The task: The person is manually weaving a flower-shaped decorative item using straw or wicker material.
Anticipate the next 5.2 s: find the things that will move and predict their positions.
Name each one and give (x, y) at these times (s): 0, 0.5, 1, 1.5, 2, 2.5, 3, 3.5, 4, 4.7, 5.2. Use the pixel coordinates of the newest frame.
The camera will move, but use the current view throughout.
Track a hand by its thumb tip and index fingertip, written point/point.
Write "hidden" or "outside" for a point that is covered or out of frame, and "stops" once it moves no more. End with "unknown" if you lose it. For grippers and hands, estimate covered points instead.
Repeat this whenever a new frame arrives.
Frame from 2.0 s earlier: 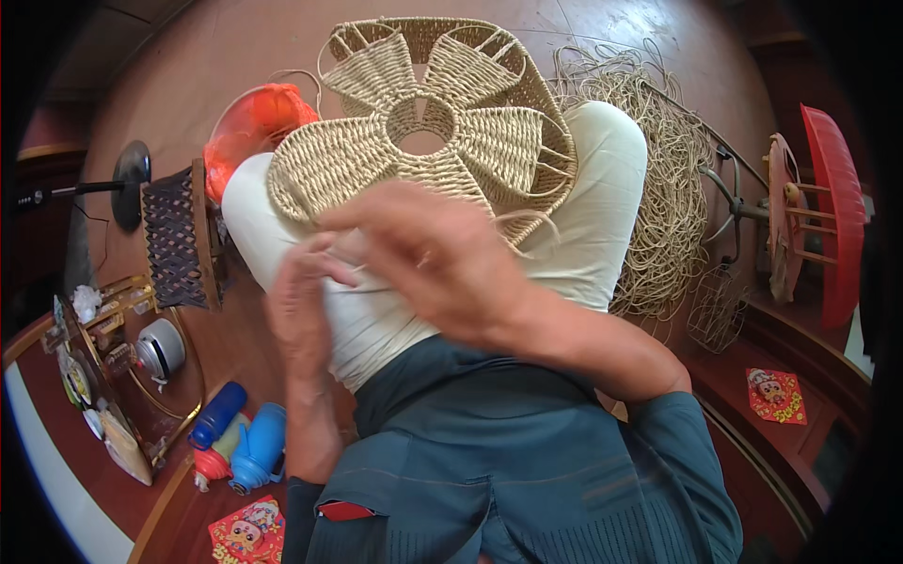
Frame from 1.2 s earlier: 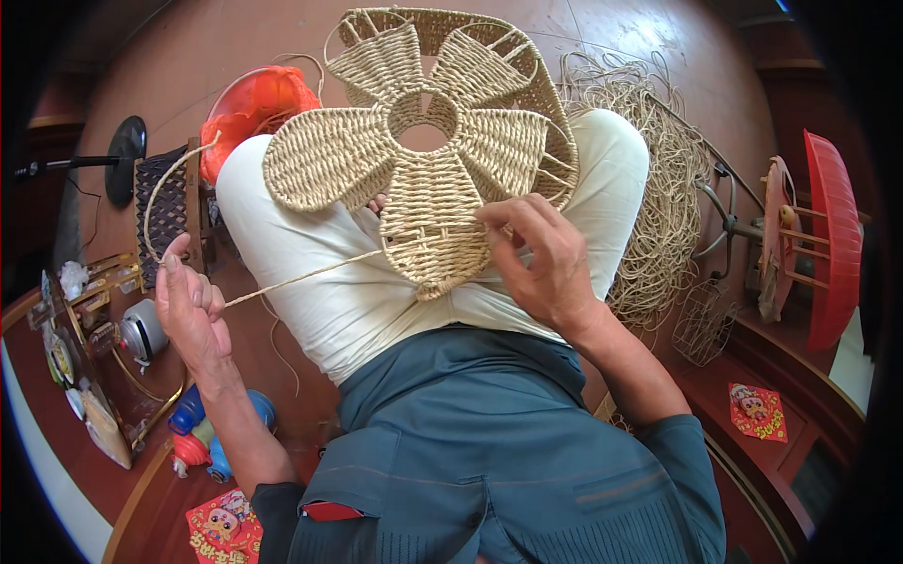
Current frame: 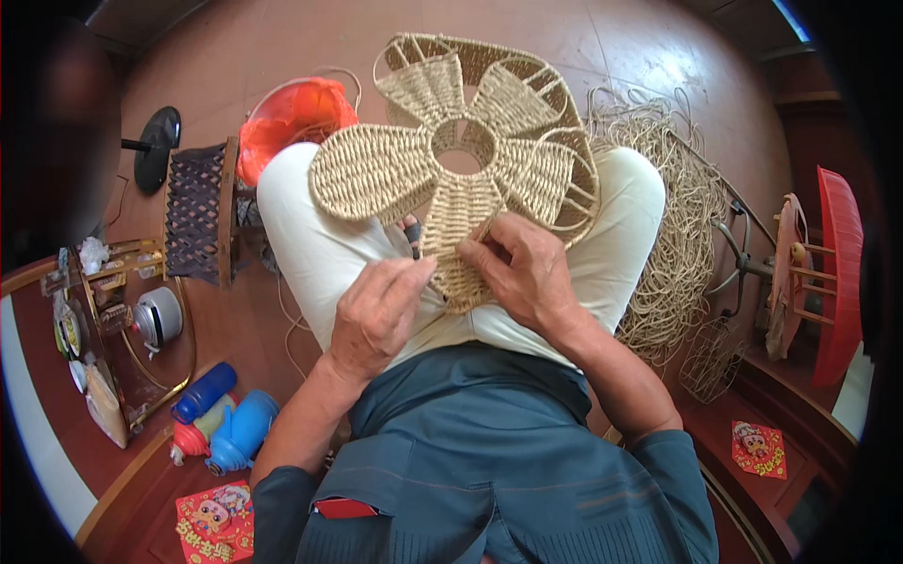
straw weaving cord: (430, 264) (438, 264) (428, 266) (337, 281) (207, 267) (207, 278) (385, 259) (284, 273) (276, 263) (390, 329) (448, 264)
left hand: (412, 285)/(429, 261) (417, 283)/(434, 250) (422, 263)/(429, 225) (322, 272)/(321, 269) (117, 302)/(122, 277) (73, 248)/(82, 224) (364, 262)/(366, 251) (390, 251)/(391, 243) (405, 244)/(406, 234) (434, 246)/(430, 225) (435, 263)/(446, 224)
right hand: (468, 248)/(493, 251) (450, 261)/(473, 259) (448, 257)/(471, 258) (456, 255)/(462, 248) (472, 267)/(462, 255) (474, 275)/(463, 259) (515, 257)/(510, 233) (515, 258)/(510, 235) (511, 254)/(506, 235) (504, 263)/(497, 245) (498, 265)/(493, 248)

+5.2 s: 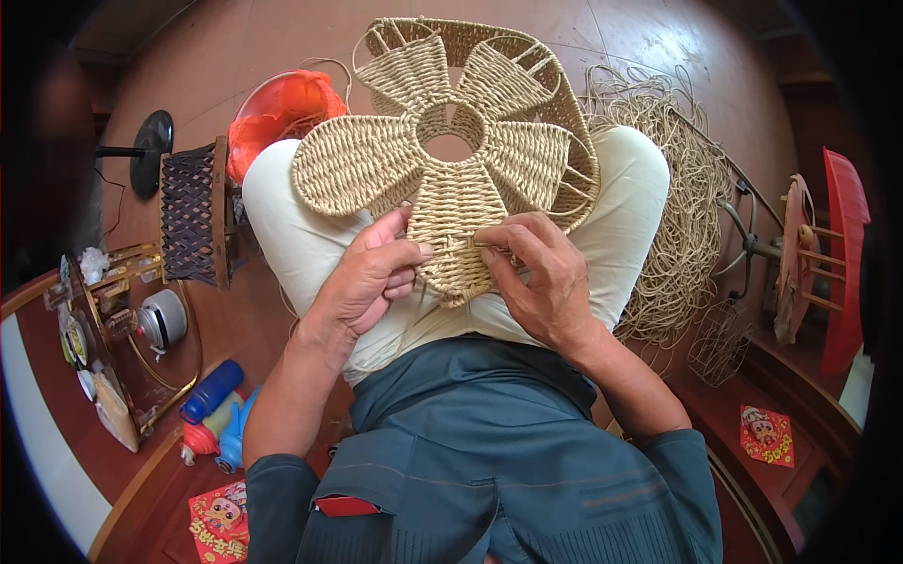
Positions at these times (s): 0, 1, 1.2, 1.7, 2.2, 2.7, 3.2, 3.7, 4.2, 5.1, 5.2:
straw weaving cord: (440, 254) (464, 241) (492, 230) (476, 237) (366, 287) (540, 249) (491, 243) (399, 259) (559, 243) (583, 240) (583, 241)
left hand: (426, 254)/(438, 212) (435, 252)/(442, 208) (475, 253)/(478, 228) (459, 238)/(463, 229) (489, 242)/(491, 236) (515, 254)/(525, 237) (464, 278)/(436, 236) (380, 270)/(390, 272) (410, 238)/(410, 223) (419, 277)/(409, 257) (419, 276)/(409, 256)
right hand: (493, 253)/(487, 236) (472, 253)/(473, 241) (513, 236)/(513, 221) (533, 230)/(522, 197) (517, 244)/(498, 206) (570, 254)/(567, 198) (555, 224)/(523, 248) (587, 195)/(561, 249) (663, 188)/(637, 233) (694, 188)/(675, 221) (694, 189)/(676, 222)

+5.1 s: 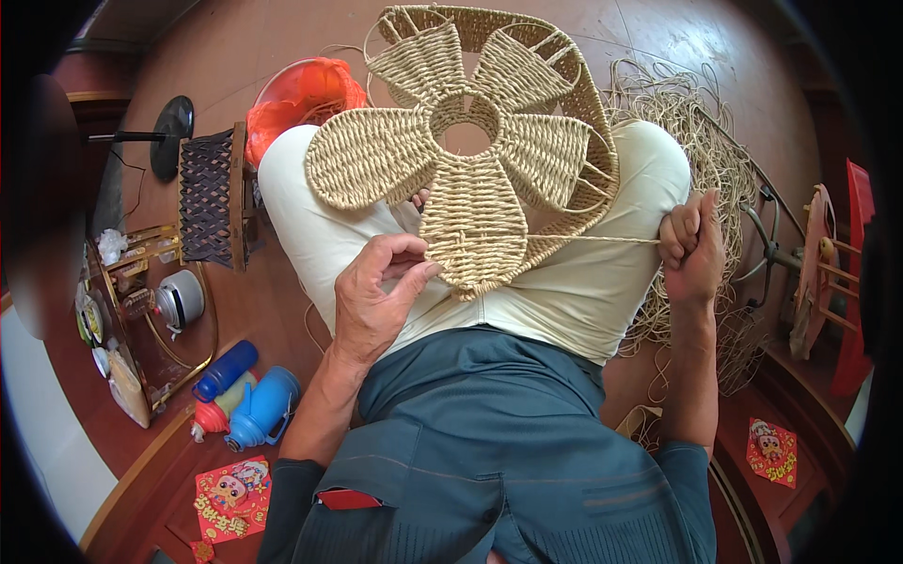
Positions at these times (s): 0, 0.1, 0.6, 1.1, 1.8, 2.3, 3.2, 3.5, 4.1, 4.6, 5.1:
straw weaving cord: (600, 238) (600, 239) (603, 237) (622, 236) (591, 217) (597, 251) (588, 231) (580, 207) (573, 198) (539, 221) (573, 248)
left hand: (431, 268)/(421, 248) (430, 267)/(422, 247) (446, 257)/(449, 236) (535, 246)/(532, 237) (479, 236)/(469, 231) (467, 243)/(484, 230) (496, 242)/(519, 215) (496, 241)/(507, 223) (506, 245)/(510, 222) (504, 239)/(505, 207) (535, 258)/(538, 226)
right hand: (716, 192)/(695, 224) (716, 193)/(696, 225) (719, 200)/(697, 230) (731, 191)/(704, 220) (522, 227)/(522, 201) (516, 228)/(518, 206) (505, 231)/(511, 220) (511, 236)/(505, 208) (504, 225)/(512, 222) (533, 233)/(526, 202) (609, 262)/(582, 248)

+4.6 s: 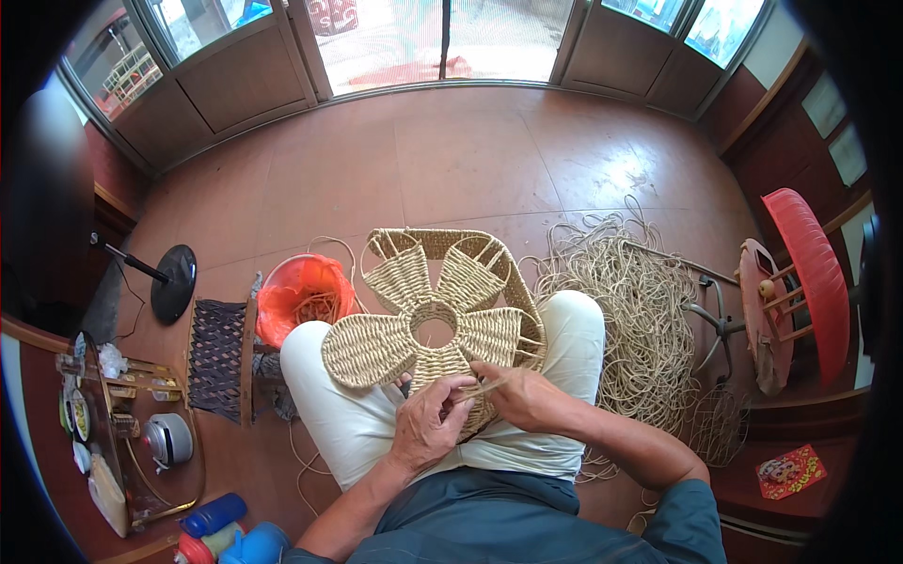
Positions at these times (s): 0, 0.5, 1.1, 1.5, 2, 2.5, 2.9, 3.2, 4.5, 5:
straw weaving cord: (494, 385) (514, 396) (482, 329) (437, 397) (549, 380) (527, 399) (520, 400) (518, 401) (475, 387) (549, 381)
left hand: (469, 401)/(467, 379) (493, 410)/(492, 388) (455, 385)/(460, 402) (334, 361)/(374, 389) (350, 368)/(382, 381) (393, 389)/(403, 396) (393, 391)/(406, 396) (400, 390)/(414, 386) (441, 408)/(421, 365) (442, 410)/(425, 363)
right hand: (492, 394)/(484, 372) (530, 397)/(512, 393) (478, 397)/(473, 378) (478, 396)/(473, 398) (556, 342)/(548, 348) (516, 369)/(520, 367) (505, 375)/(510, 373) (506, 379)/(511, 375) (485, 388)/(486, 379) (454, 405)/(455, 396)

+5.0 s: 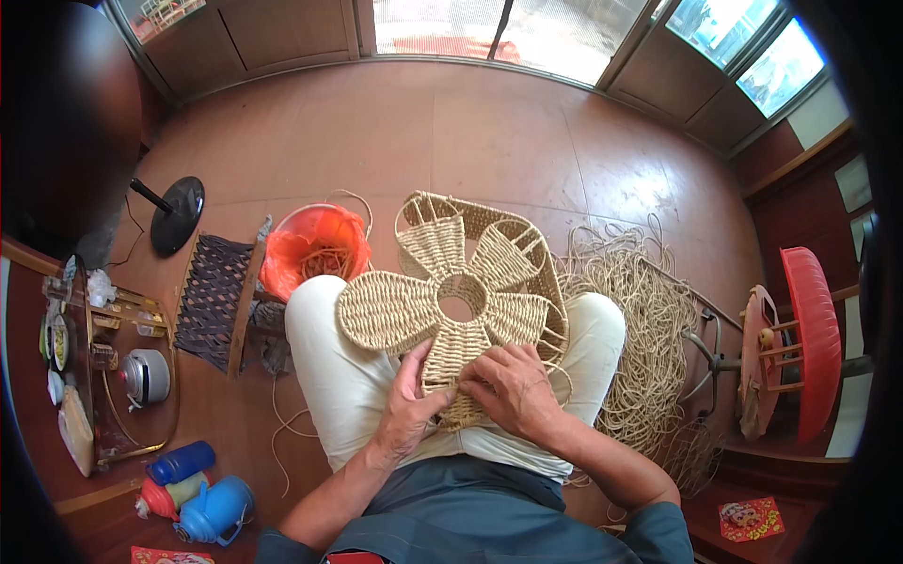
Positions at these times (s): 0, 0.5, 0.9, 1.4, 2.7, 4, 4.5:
straw weaving cord: (567, 381) (432, 379) (437, 374) (441, 372) (450, 384) (425, 382) (351, 376)
left hand: (454, 392)/(441, 340) (444, 389)/(439, 371) (427, 380)/(429, 368) (410, 365)/(423, 363) (435, 384)/(420, 369) (422, 389)/(432, 374) (279, 357)/(291, 357)
right hand: (467, 389)/(469, 379) (444, 382)/(448, 372) (447, 384)/(447, 374) (466, 379)/(467, 371) (471, 384)/(473, 376) (457, 387)/(459, 379) (487, 380)/(478, 365)

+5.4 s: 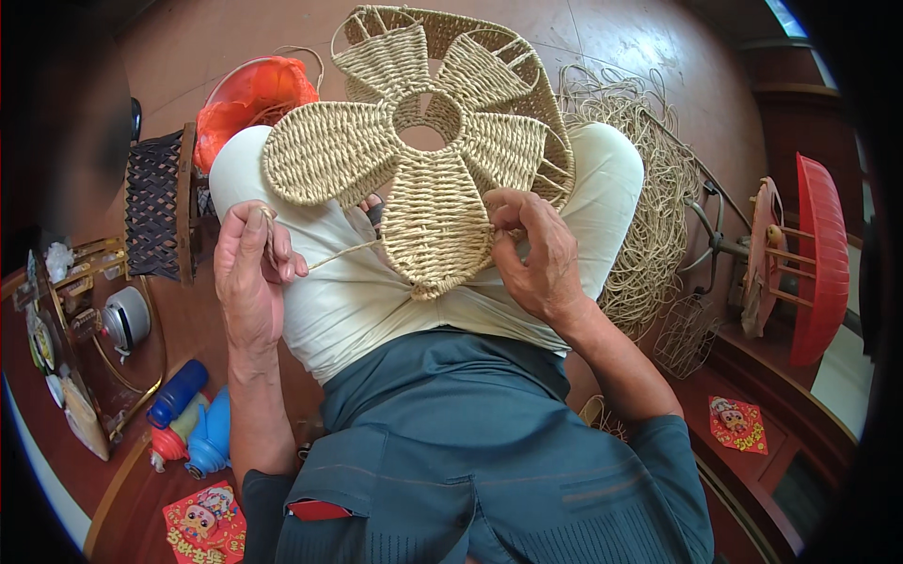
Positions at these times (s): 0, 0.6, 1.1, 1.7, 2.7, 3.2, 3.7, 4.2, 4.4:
straw weaving cord: (317, 264) (282, 257) (293, 258) (536, 211) (538, 228) (523, 229) (483, 229) (475, 222) (491, 264)
left hand: (252, 211)/(269, 211) (194, 211)/(209, 206) (162, 218)/(198, 192) (373, 251)/(381, 235) (370, 270)/(396, 237) (380, 278)/(396, 242) (371, 259)/(364, 215) (394, 241)/(387, 208) (377, 257)/(376, 242)
right hand: (504, 234)/(493, 198) (498, 237)/(488, 206) (371, 244)/(373, 229) (432, 228)/(438, 219) (433, 245)/(440, 234) (434, 251)/(442, 243) (422, 251)/(428, 242) (419, 246)/(425, 234) (422, 245)/(428, 234)

